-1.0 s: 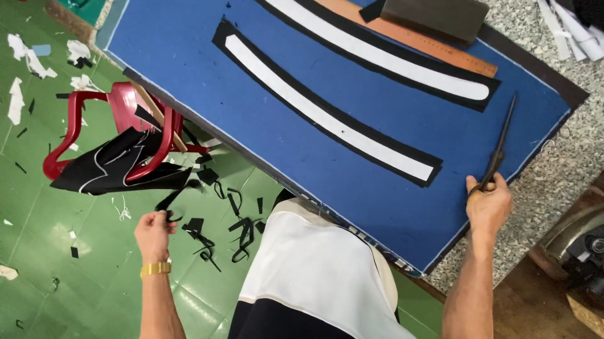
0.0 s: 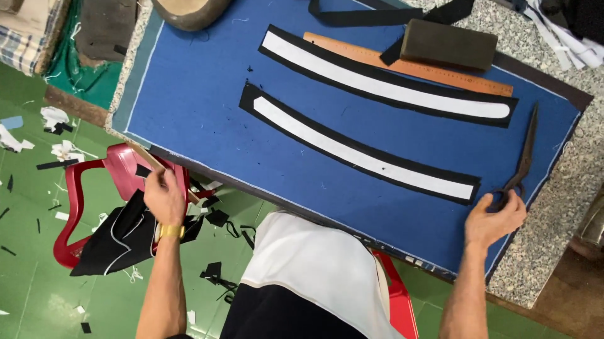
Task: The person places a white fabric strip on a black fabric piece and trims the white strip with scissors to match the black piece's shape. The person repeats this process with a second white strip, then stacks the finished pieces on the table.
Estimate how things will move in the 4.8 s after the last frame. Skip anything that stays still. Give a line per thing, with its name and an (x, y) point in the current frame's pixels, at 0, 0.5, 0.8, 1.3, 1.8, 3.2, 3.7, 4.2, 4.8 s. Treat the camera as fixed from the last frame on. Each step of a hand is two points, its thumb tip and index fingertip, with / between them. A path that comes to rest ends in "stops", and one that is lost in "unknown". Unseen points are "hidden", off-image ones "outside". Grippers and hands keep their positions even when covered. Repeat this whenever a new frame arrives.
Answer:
black fabric piece with pointed white strip: (357, 156) (355, 157) (351, 158) (367, 149) (388, 83) (385, 85) (385, 85) (371, 91) (365, 94)
long black fabric strip: hidden hidden hidden hidden hidden (388, 141) (408, 108) (413, 97) (406, 102)
left hand: (169, 171)/(166, 167) (254, 113)/(240, 91) (255, 112)/(241, 97) (263, 98)/(261, 96) (267, 34)/(261, 32) (374, 157)/(375, 154) (340, 103)/(340, 94) (345, 85)/(346, 61) (330, 91)/(343, 59)
right hand: (491, 196)/(512, 192) (457, 198)/(474, 193) (460, 191)/(484, 188) (473, 184)/(484, 185) (517, 117)/(527, 118) (401, 137)/(388, 135) (487, 124)/(490, 128) (490, 123)/(503, 122) (380, 128)/(373, 122)

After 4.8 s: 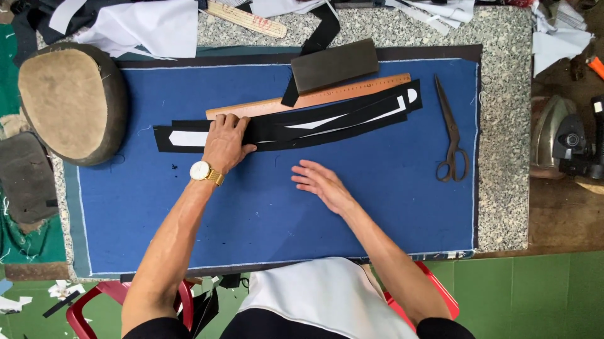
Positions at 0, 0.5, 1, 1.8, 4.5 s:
dark metal scissors: (452, 137) (452, 137) (452, 137) (452, 137) (434, 148)
black fabric piece with pointed white strip: (286, 135) (285, 136) (305, 157) (288, 79) (353, 34)
black fabric piece with rounded white strip: (297, 115) (297, 117) (313, 139) (301, 62) (365, 23)
long black fabric strip: (323, 127) (322, 130) (325, 150) (306, 71) hidden
left hand: (252, 150)/(248, 120) (253, 151)/(243, 127) (261, 192)/(260, 171) (186, 79)/(195, 76) (454, 193)/(456, 173)
right hand: (306, 170)/(300, 162) (286, 170)/(278, 162) (325, 135)/(319, 127) (374, 57)/(378, 56) outside

